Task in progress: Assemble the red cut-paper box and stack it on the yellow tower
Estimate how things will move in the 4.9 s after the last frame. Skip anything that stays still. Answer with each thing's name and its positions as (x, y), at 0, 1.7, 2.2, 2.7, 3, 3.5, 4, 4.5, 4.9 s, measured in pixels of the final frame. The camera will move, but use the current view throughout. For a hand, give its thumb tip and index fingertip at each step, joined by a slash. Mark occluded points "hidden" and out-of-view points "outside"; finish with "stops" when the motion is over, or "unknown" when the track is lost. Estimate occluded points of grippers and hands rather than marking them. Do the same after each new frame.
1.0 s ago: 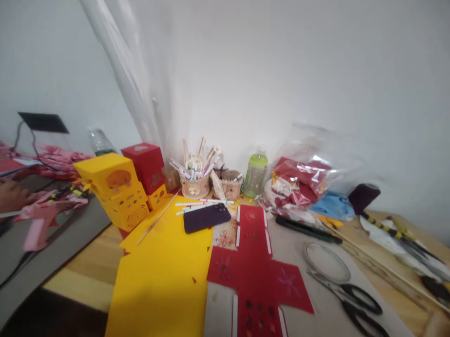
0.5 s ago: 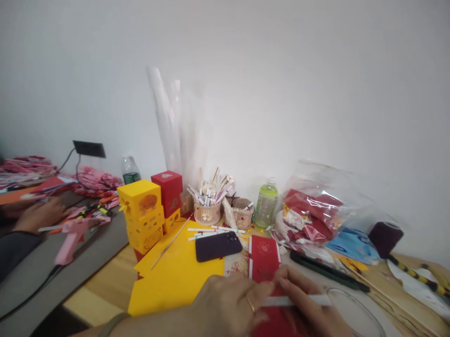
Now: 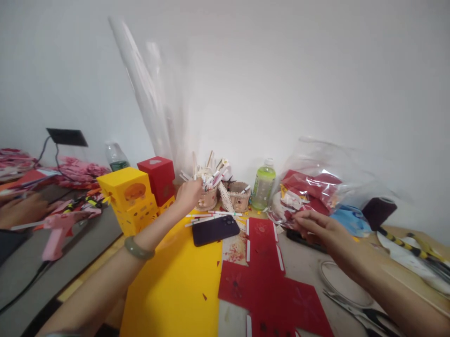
red cut-paper box: (267, 286) (300, 219) (280, 298) (272, 298) (278, 283) (292, 269) (276, 261) (287, 264) (283, 264)
left hand: (203, 187)/(201, 184) (228, 215)/(231, 214) (243, 211)/(248, 232) (252, 237)/(249, 230) (258, 225)/(257, 223) (275, 238)/(268, 240) (279, 248)/(263, 242) (282, 257)/(279, 256) (281, 259)/(275, 257)
right hand: (292, 217)/(295, 224) (342, 190)/(340, 191) outside unknown

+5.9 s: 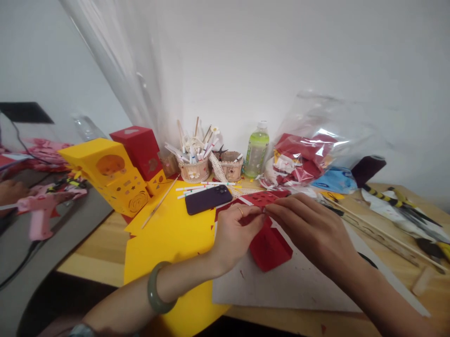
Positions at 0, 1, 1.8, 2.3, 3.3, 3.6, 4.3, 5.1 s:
red cut-paper box: (267, 227) (256, 226) (255, 226) (257, 224) (260, 219) (258, 218) (261, 219) (266, 210)
left hand: (265, 214)/(269, 214) (260, 212)/(266, 210) (260, 212)/(265, 212) (259, 210)/(260, 212) (253, 210)/(245, 208) (249, 203)/(246, 202) (253, 197)/(249, 197) (260, 207)/(253, 204)
right hand: (280, 216)/(265, 211) (264, 214)/(258, 210) (263, 214)/(259, 213) (270, 204)/(269, 210) (340, 98)/(329, 99) unknown

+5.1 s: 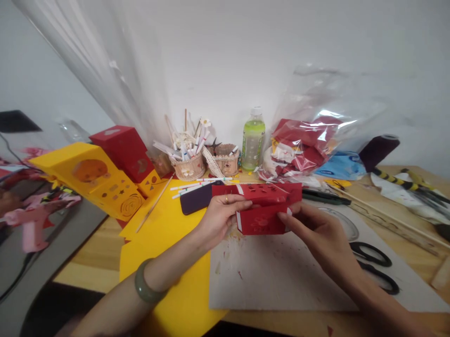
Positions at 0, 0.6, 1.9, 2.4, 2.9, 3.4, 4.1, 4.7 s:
red cut-paper box: (262, 207) (267, 211) (268, 213) (271, 208) stops
left hand: (255, 203)/(248, 201) (255, 212)/(252, 208) (253, 211)/(248, 208) (253, 211)/(248, 208) (256, 215)/(250, 210) (257, 215)/(250, 210) (257, 217)/(251, 209) (247, 212)/(247, 207)
right hand: (278, 212)/(284, 222) (286, 212)/(291, 220) (288, 214)/(295, 224) (290, 211)/(298, 221) (291, 211)/(301, 221) (290, 211)/(299, 221) (287, 212)/(289, 214) (289, 212)/(289, 214)

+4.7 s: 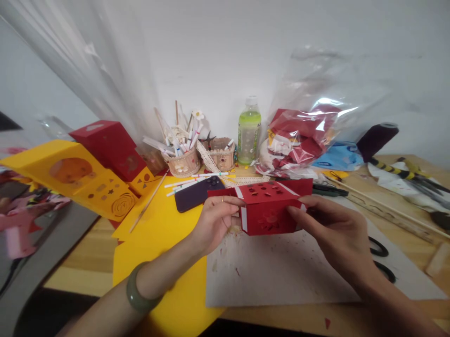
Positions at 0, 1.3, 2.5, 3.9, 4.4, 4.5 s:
red cut-paper box: (269, 205) (267, 199) (257, 203) (262, 212) stops
left hand: (242, 209)/(243, 204) (257, 209)/(244, 209) (245, 192)/(256, 198) (258, 222)/(257, 208) (254, 217)/(255, 204) (253, 215)/(254, 203)
right hand: (287, 207)/(286, 209) (287, 208)/(284, 209) (283, 209)/(280, 207) (267, 211)/(261, 212) stops

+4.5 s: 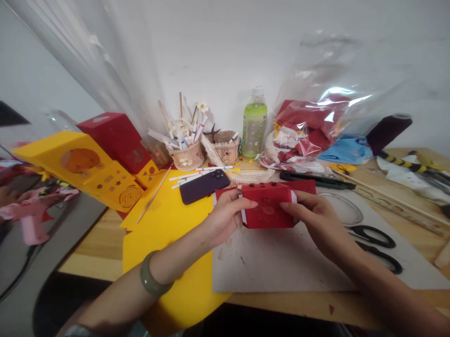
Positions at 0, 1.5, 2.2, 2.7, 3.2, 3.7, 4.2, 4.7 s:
red cut-paper box: (268, 203) (264, 202) (264, 201) (258, 201) (261, 196) (258, 193) (258, 193) (256, 195)
left hand: (261, 205)/(261, 194) (260, 200)/(263, 188) (263, 199)/(265, 188) (266, 202)/(266, 190) (257, 192)/(260, 185) (253, 189)/(256, 183) (251, 182)/(258, 180) (258, 196)/(260, 184)
right hand: (274, 201)/(266, 202) (285, 200)/(280, 192) (277, 206)/(269, 204) (275, 204)/(268, 202) (288, 201)/(280, 195) (277, 208)/(267, 192) (280, 197)/(279, 179) (278, 202)/(276, 184)

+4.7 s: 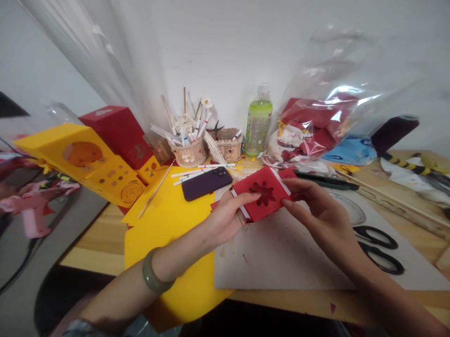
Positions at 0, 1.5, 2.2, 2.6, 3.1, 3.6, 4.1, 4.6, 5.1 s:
red cut-paper box: (260, 194) (263, 200) (266, 201) stops
left hand: (264, 194)/(265, 183) (273, 213)/(273, 193) (271, 223)/(273, 196) (275, 223)/(274, 198) (269, 219)/(271, 197) (269, 221)/(272, 200) (270, 219)/(272, 199) (271, 218)/(271, 195) (270, 216)/(269, 194)
right hand: (282, 201)/(281, 182) (277, 212)/(269, 201) (280, 201)/(279, 197) (281, 201)/(281, 199) (285, 202)/(283, 202) (284, 201)/(285, 204) (285, 204)/(285, 207) (281, 201)/(282, 202) (282, 203)/(280, 204)

